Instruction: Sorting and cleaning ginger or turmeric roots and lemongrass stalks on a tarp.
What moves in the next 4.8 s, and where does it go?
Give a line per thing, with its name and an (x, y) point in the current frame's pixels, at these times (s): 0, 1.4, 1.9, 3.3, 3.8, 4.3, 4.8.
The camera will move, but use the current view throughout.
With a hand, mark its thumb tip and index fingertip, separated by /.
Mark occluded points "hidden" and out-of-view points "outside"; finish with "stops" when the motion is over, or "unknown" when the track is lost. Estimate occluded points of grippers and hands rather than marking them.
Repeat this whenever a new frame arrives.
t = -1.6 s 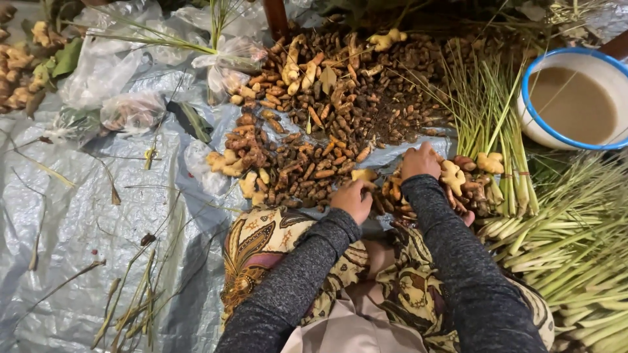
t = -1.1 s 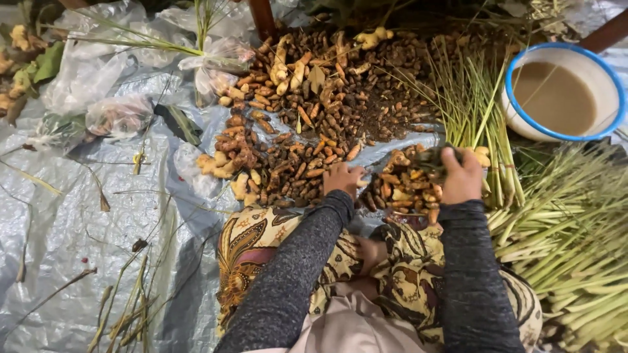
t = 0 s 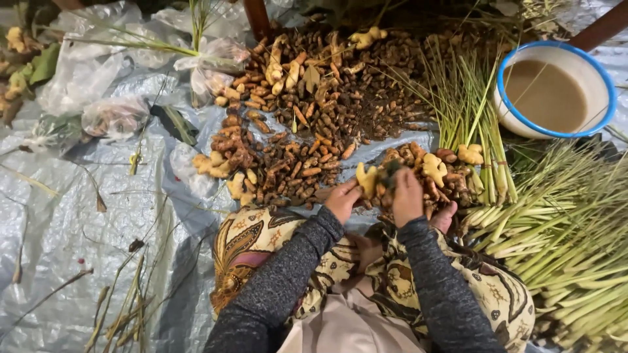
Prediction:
dark green scrubbing cloth: (390, 175) (373, 184) (359, 200) (386, 186) (383, 187) (394, 186) (403, 179)
pale yellow ginger piece: (366, 179) (358, 190) (355, 191) (366, 181) (367, 187) (366, 182) (364, 188)
left hand: (370, 190)/(374, 190) (351, 177)/(363, 166) (353, 173)/(362, 193) (362, 182)/(366, 182) (367, 190)/(368, 183) (350, 174)/(361, 178) (353, 174)/(363, 191)
right hand: (398, 173)/(392, 170) (376, 178)/(378, 177) (356, 194)/(355, 178) (397, 179)/(394, 173) (382, 184)/(388, 178) (398, 171)/(389, 174) (406, 169)/(400, 173)

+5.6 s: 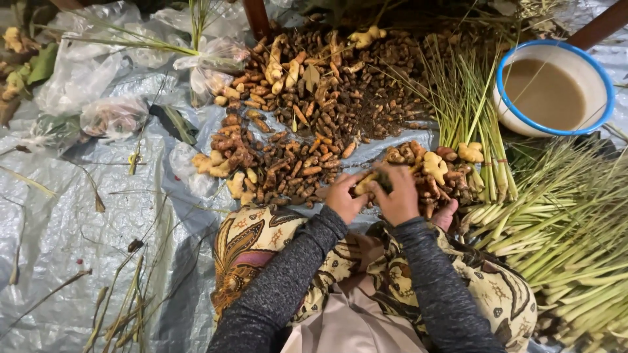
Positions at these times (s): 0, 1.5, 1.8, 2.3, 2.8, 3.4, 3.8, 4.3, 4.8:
dark green scrubbing cloth: (382, 180) (385, 188) (371, 188) (466, 162) (479, 168) (515, 174) (497, 169) (497, 168) (386, 164)
pale yellow ginger piece: (364, 184) hidden hidden (451, 147) (456, 163) stops
tapered turmeric root: (348, 150) (348, 150) (348, 150) (348, 150) (348, 150) (348, 150) (352, 147) (359, 154) (369, 162)
left hand: (370, 191)/(365, 173) (375, 200)/(378, 187) (361, 198)/(361, 178) (371, 190)/(366, 185) (368, 208)/(363, 204) (316, 168)/(309, 160) (346, 150)/(342, 142) (349, 157)/(349, 147) (376, 164)/(376, 159)
right hand: (373, 180)/(380, 163) (389, 171)/(396, 176) (364, 179)/(372, 172) (455, 156)/(467, 149) (486, 167)/(487, 160) (551, 170)/(528, 171) (498, 172)/(525, 160) (513, 165)/(521, 159) (378, 159)/(383, 149)

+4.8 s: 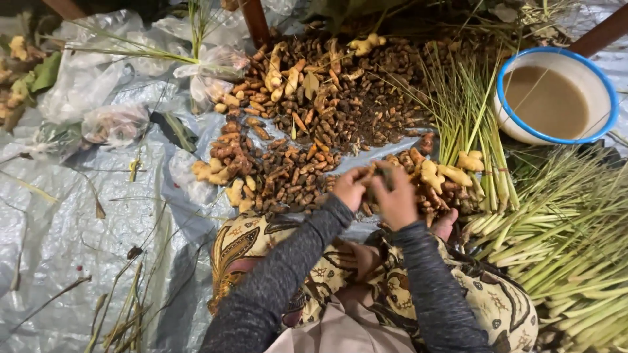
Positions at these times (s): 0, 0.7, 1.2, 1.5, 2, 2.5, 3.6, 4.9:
dark green scrubbing cloth: (382, 177) (367, 201) (388, 185) (395, 182) (404, 175) (412, 173) (421, 178) (383, 197)
tapered turmeric root: (364, 176) (345, 181) (364, 182) hidden hidden hidden hidden hidden
curved turmeric root: hidden hidden hidden hidden hidden hidden (293, 147) (355, 196)
left hand: (372, 176)/(373, 171) (349, 186)/(349, 183) (362, 189)/(363, 178) (368, 204)/(366, 194) (328, 165)/(335, 145) (291, 168)/(295, 159) (296, 156)/(294, 145) (364, 204)/(359, 192)
right hand: (374, 173)/(379, 163) (373, 183)/(373, 180) (374, 187)/(380, 178) (399, 189)/(397, 175) (401, 174)/(404, 161) (405, 169)/(409, 165) (428, 169)/(435, 166) (377, 184)/(379, 185)

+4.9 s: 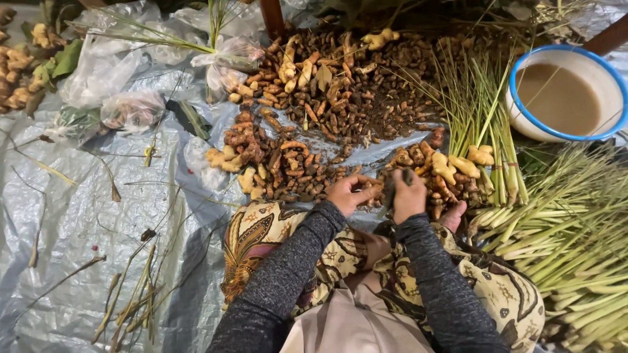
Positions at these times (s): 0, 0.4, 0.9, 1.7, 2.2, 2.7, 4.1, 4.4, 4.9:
dark green scrubbing cloth: (395, 184) (389, 201) (387, 206) (396, 191) (392, 197) (422, 179) (377, 190) (391, 188) (395, 186)
curved turmeric root: (368, 182) (369, 186) (351, 173) (363, 181) (373, 185) hidden hidden hidden hidden
small turmeric root: hidden hidden hidden hidden hidden hidden (361, 186) (368, 181) (360, 172)
left hand: (376, 190)/(372, 179) (373, 189)/(376, 183) (354, 172)/(357, 169) (368, 184)/(365, 175) (373, 187)/(372, 170) (365, 193)/(363, 185) (366, 187)/(367, 183) (363, 178)/(362, 174) (356, 180)/(354, 165)
right hand: (390, 171)/(391, 173) (377, 194)/(387, 175) (395, 180)/(385, 192) (394, 186)/(402, 176) (382, 180)/(384, 179) (415, 184)/(424, 173) (376, 180)/(376, 172) (390, 177)/(389, 181) (386, 180)/(385, 166)

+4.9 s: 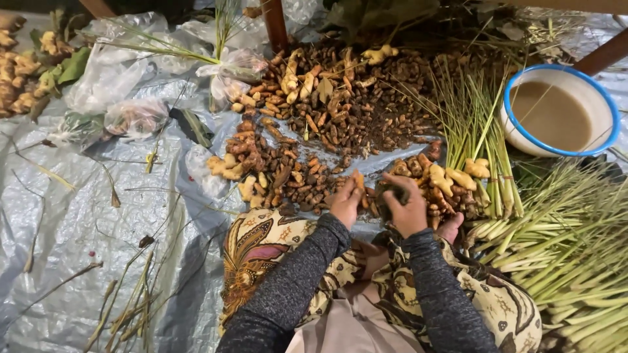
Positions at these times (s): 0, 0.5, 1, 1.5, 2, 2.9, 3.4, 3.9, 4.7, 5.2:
dark green scrubbing cloth: (392, 196) (398, 200) (444, 190) (387, 213) (371, 219) (406, 201) (466, 188) (448, 198) (457, 196) (417, 204)
small turmeric root: (358, 181) (380, 201) hidden hidden hidden hidden hidden hidden hidden hidden
dry brown leaf: (326, 90) (326, 90) (326, 90) (326, 90) (326, 90) (326, 90) (326, 90) (326, 90) (307, 139) (309, 138)
left hand: (354, 189)/(353, 175) (375, 205)/(366, 172) (383, 236)/(377, 225) (362, 226)/(354, 231) (320, 172)/(325, 160) (328, 180)/(337, 163) (350, 142)/(356, 119) (333, 151)/(335, 127) (312, 172)/(313, 157) (317, 167)/(312, 161)
right hand: (384, 190)/(383, 177) (383, 191)/(392, 188) (433, 181)/(451, 177) (382, 222)/(384, 203) (375, 225)/(373, 208) (402, 208)/(407, 193) (453, 184)/(471, 167) (437, 193)/(454, 179) (445, 191)/(460, 178) (411, 205)/(421, 196)

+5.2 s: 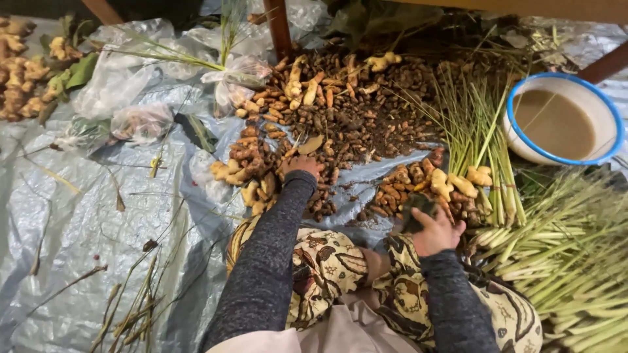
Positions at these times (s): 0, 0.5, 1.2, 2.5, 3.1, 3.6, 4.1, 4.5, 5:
dark green scrubbing cloth: (418, 211) (400, 208) (399, 210) (388, 214) (400, 214) (477, 196) (479, 199) (470, 190) (398, 195)
bright orange branched turmeric root: hidden (353, 188) (375, 190) (371, 192) (386, 208) (462, 182) (451, 183) stops
muddy turmeric root: hidden hidden hidden hidden hidden hidden hidden (304, 175) (352, 194)
left hand: (318, 172)/(313, 166) (341, 184)/(350, 185) (376, 194)/(369, 191) (367, 187)/(370, 181) (380, 200)/(379, 185) (374, 201)/(381, 201) (329, 187)/(329, 172) (294, 185)/(299, 169) (336, 172)/(362, 181)
right hand: (411, 212)/(422, 202) (395, 202)/(395, 188) (397, 196)/(396, 202) (389, 202)/(388, 204) (395, 199)/(389, 207) (461, 187)/(475, 199) (487, 192)/(496, 199) (470, 189)/(484, 182) (401, 194)/(403, 172)

